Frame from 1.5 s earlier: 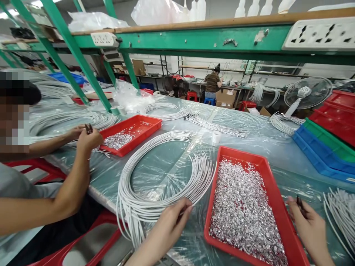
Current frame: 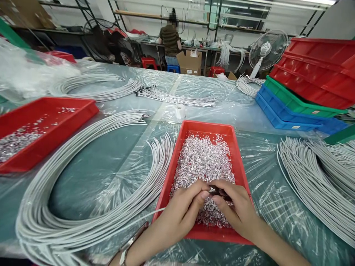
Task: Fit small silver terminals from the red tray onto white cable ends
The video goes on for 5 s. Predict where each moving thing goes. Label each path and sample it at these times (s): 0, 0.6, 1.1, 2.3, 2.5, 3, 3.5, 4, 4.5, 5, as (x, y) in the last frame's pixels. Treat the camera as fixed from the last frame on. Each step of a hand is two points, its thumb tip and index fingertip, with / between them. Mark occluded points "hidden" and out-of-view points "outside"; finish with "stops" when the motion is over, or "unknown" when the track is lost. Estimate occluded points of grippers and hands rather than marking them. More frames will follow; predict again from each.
small black snips: (219, 193) (220, 197) (220, 202) (223, 211) (224, 211) (241, 211) (227, 234) (224, 239) (226, 240) (233, 219)
white cable: (153, 213) (156, 212) (159, 211) (160, 212) (159, 212) (158, 212) (158, 212) (157, 212) (155, 214) (156, 216)
left hand: (207, 193)/(207, 205) (207, 199)/(210, 208) (206, 203)/(210, 213) (210, 210)/(221, 213) (209, 210)/(216, 219) (207, 202)/(205, 222) (212, 203)/(212, 221) (211, 206)/(211, 225) (214, 203)/(207, 230) (211, 203)/(210, 229)
right hand: (213, 198)/(207, 189) (214, 203)/(208, 194) (213, 210)/(207, 199) (216, 215)/(211, 208) (216, 217)/(210, 207) (225, 208)/(225, 196) (232, 225)/(214, 205) (232, 220)/(219, 211) (233, 231)/(220, 217) unknown

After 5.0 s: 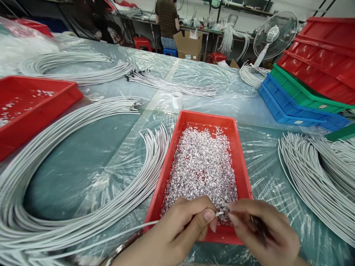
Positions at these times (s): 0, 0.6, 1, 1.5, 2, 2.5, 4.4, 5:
small black snips: (238, 227) (244, 205) (243, 205) (244, 209) (245, 217) (247, 215) (247, 167) (267, 160)
white cable: (146, 224) (150, 223) (146, 226) (139, 227) (137, 225) (135, 224) hidden hidden
left hand: (213, 208)/(210, 237) (216, 210)/(211, 235) (219, 208)/(213, 236) (221, 215)/(210, 245) (223, 224)/(209, 255) (226, 229)/(202, 264) (129, 219)/(144, 205) (113, 212)/(132, 212)

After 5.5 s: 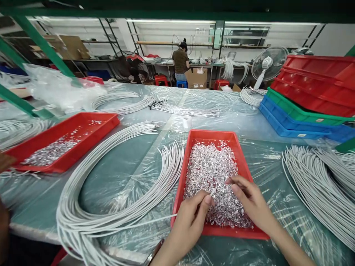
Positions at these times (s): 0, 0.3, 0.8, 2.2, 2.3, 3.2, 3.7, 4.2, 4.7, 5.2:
small black snips: (240, 186) (231, 196) (227, 202) (222, 205) (222, 206) stops
white cable: (164, 217) (168, 214) (169, 212) (172, 209) (173, 209) stops
left hand: (211, 197)/(213, 210) (212, 199)/(216, 208) (214, 203)/(218, 209) (209, 207)/(212, 224) (209, 207)/(210, 225) (214, 212)/(216, 224) (214, 214)/(220, 220) (215, 214)/(222, 218) stops
right hand: (231, 184)/(228, 185) (225, 200)/(219, 197) (222, 207)/(217, 198) (221, 211)/(216, 201) (220, 212)/(215, 202) stops

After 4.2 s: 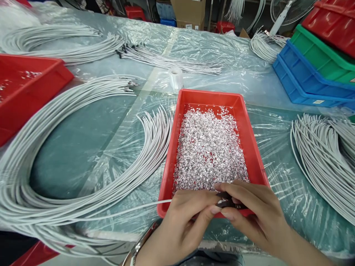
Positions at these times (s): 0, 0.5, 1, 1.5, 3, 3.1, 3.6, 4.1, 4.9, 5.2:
small black snips: (229, 201) (229, 203) (229, 204) (231, 202) (248, 196) (248, 196) (245, 194) (245, 195) (251, 200) (251, 200)
left hand: (216, 206)/(226, 210) (214, 204)/(225, 205) (214, 205)/(226, 208) (215, 207)/(221, 215) (217, 209)/(211, 235) (218, 210)/(211, 236) (219, 210)/(214, 240) (219, 211)/(220, 239) (219, 211)/(222, 231) (219, 207)/(217, 226)
right hand: (225, 212)/(218, 192) (225, 212)/(218, 194) (225, 215)/(217, 194) (229, 214)/(221, 194) (223, 210)/(225, 211) (223, 211)/(226, 211) (226, 220)/(231, 216) (224, 220)/(228, 216) (224, 209)/(225, 212) (224, 205)/(224, 209)

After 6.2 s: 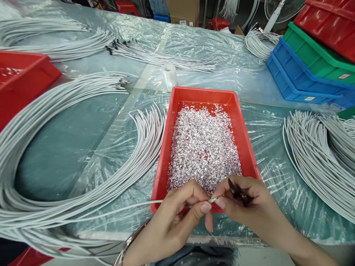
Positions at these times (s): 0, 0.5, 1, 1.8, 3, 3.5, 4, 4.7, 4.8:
small black snips: (238, 193) (237, 192) (238, 195) (236, 203) hidden hidden (244, 146) (280, 136) (282, 137)
white cable: hidden hidden hidden hidden hidden hidden hidden (131, 169) (159, 155)
left hand: (208, 204)/(207, 214) (209, 203)/(207, 214) (210, 206)/(207, 220) (214, 217)/(204, 233) (192, 256)/(192, 255) unknown
right hand: (215, 200)/(220, 209) (215, 200)/(217, 207) (217, 203)/(216, 211) (215, 213)/(214, 218) unknown

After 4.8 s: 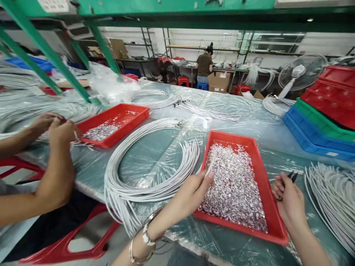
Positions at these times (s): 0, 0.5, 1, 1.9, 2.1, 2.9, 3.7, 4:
small black snips: (292, 178) (253, 194) (251, 204) (248, 204) (248, 204) (250, 206) (250, 208) (250, 211)
white cable: (210, 168) (190, 199) (196, 196) (198, 193) (198, 192) (198, 193) (196, 194) (195, 195)
left hand: (213, 176)/(209, 190) (228, 194)/(232, 198) (234, 200)/(242, 201) (237, 203)/(244, 203) (237, 203)/(243, 203) (235, 206)/(242, 205) (232, 209)/(241, 204) (230, 209)/(240, 203)
right hand: (280, 171)/(276, 180) (254, 192)/(243, 199) (243, 204)/(240, 205) (238, 209)/(236, 201) (238, 207)/(236, 202) (238, 210)/(236, 199) (238, 211)/(236, 196) (238, 214)/(236, 196)

